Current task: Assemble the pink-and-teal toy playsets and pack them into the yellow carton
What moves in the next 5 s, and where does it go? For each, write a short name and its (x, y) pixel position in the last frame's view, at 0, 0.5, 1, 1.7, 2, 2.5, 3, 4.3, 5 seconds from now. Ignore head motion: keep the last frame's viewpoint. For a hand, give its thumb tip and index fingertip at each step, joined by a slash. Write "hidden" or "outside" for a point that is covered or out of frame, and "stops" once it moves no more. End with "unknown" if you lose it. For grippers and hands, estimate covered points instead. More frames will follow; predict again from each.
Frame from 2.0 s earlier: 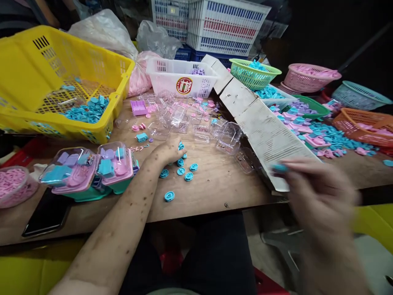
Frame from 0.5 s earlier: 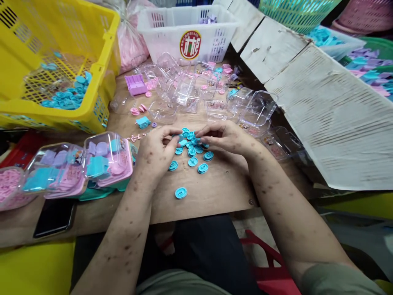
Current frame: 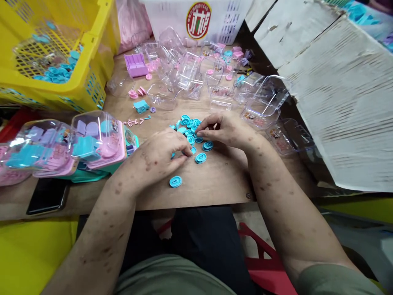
left hand: (183, 155)/(188, 157) (184, 165)/(187, 167) (184, 165)/(189, 167) (181, 130)/(184, 128) (176, 122)/(182, 120) (177, 154)/(180, 156) (176, 153)/(178, 153) (185, 155)/(184, 156) (175, 157)/(176, 159)
right hand: (195, 136)/(197, 136) (195, 129)/(199, 130) (195, 132)/(198, 131) (209, 120)/(206, 120) (211, 131)/(209, 128) (197, 134)/(194, 129) (191, 148)/(190, 150) (193, 152)/(187, 154) (192, 154)/(187, 161)

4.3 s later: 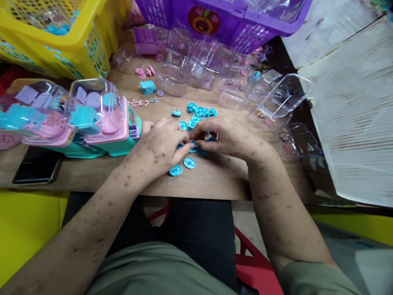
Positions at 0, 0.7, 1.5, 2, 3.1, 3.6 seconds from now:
left hand: (189, 145)/(187, 146) (179, 145)/(179, 147) (183, 134)/(187, 135) (176, 113)/(180, 115) (178, 121)/(184, 119) (181, 126)/(184, 123)
right hand: (198, 143)/(192, 144) (196, 145)/(190, 152) (215, 111)/(207, 107) (207, 115)/(201, 108) (212, 112)/(201, 109) (214, 116)/(203, 112)

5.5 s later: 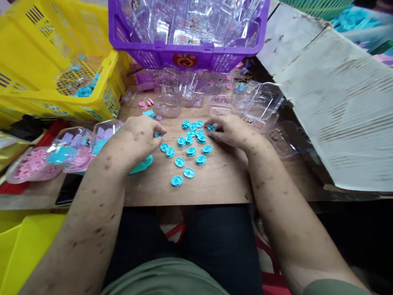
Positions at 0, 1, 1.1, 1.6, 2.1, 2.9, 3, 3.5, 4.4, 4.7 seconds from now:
bunch of small blue discs: (194, 132) (194, 134) (192, 136) (196, 132) (195, 139) (189, 140) (189, 140) (192, 139) (201, 134) (197, 131)
left hand: (159, 139)/(165, 135) (160, 146)/(167, 145) (160, 147)/(168, 145) (160, 146)/(168, 143) (163, 147)/(169, 146) (158, 144)/(164, 141) (157, 144)/(160, 142) (162, 147)/(162, 144) (186, 134)/(190, 133) unknown
right hand: (211, 130)/(205, 126) (202, 127)/(187, 127) (199, 131)/(184, 128) (199, 123)/(193, 121) (187, 138)/(187, 137) (190, 155)/(184, 154) (186, 153)/(182, 153) (192, 142)/(191, 138) (211, 132)/(209, 128) (211, 134)/(209, 130)

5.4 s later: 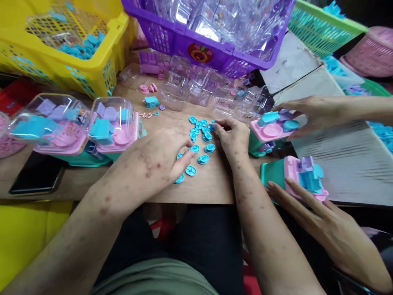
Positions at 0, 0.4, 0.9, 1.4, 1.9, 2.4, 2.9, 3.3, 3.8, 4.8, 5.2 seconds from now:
bunch of small blue discs: (201, 129) (200, 132) (198, 131) (197, 131) (197, 131) (197, 131) (195, 129) (198, 132) (201, 138) stops
small blue disc: (179, 178) (179, 178) (179, 178) (179, 178) (169, 177) hidden hidden hidden hidden hidden hidden
left hand: (190, 150)/(191, 146) (170, 165)/(176, 163) (165, 172)/(171, 172) (172, 177)/(183, 166) (164, 177)/(175, 175) (161, 170)/(177, 160) (188, 161)/(191, 144) (187, 142)/(186, 129) (190, 141)/(194, 137) (180, 146)/(186, 147) (176, 151)/(180, 144)
right hand: (215, 125)/(214, 124) (213, 129)/(211, 129) (209, 123)/(208, 122) (212, 136)/(204, 127) (217, 143)/(217, 132) (204, 158)/(208, 141) (209, 154)/(208, 145) (212, 127)/(206, 133) (210, 157)/(216, 147) (173, 183)/(181, 154) (184, 153)/(187, 136)

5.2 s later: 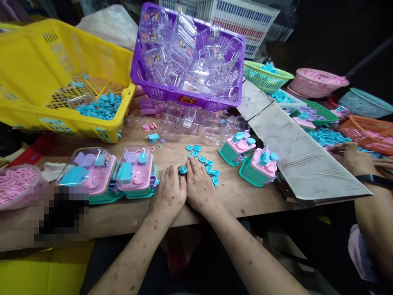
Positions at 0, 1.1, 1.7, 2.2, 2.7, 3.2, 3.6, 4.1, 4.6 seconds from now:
pink-and-teal toy playset: (259, 167) (259, 167) (259, 167) (254, 160) (224, 194) (216, 196) (213, 192) (197, 201) (197, 201)
clear plastic lid: hidden hidden hidden hidden hidden hidden (175, 119) (273, 249) (262, 230)
bunch of small blue discs: (200, 161) (198, 155) (199, 147) (188, 145) stops
left hand: (181, 177)/(183, 170) (192, 169)/(187, 155) (197, 138)/(197, 135) (209, 208)/(214, 202) (211, 221)/(205, 183) (219, 227)/(202, 173) (219, 222)/(197, 169) outside (264, 294)/(240, 252)
right hand: (186, 177)/(187, 161) (203, 171)/(204, 156) (195, 162)/(196, 149) (235, 153)/(244, 140) (231, 207)/(227, 182) (178, 140)/(173, 135) (184, 114)/(178, 115) (294, 206)/(279, 182) (279, 219)/(266, 172)

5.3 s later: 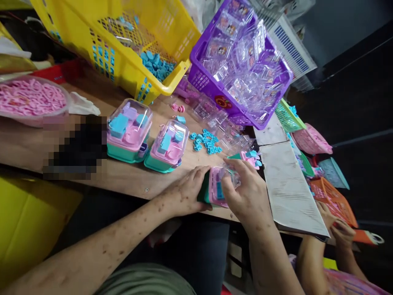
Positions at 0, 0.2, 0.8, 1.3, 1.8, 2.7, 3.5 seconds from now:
pink-and-teal toy playset: (217, 186) (218, 186) (214, 185) (214, 186) (214, 187) (221, 188) (217, 194)
left hand: (210, 209)/(215, 170) (209, 208)/(214, 169) (213, 207)/(215, 169) (213, 209)/(215, 171) (213, 210)/(215, 172) (212, 179)/(215, 175) (218, 218)/(222, 177)
right hand: (227, 173)/(222, 161) (225, 175)/(221, 162) (223, 172)/(220, 163) (222, 173)/(218, 165) (223, 177)/(219, 167) (222, 177)/(219, 169) (221, 180)/(217, 180)

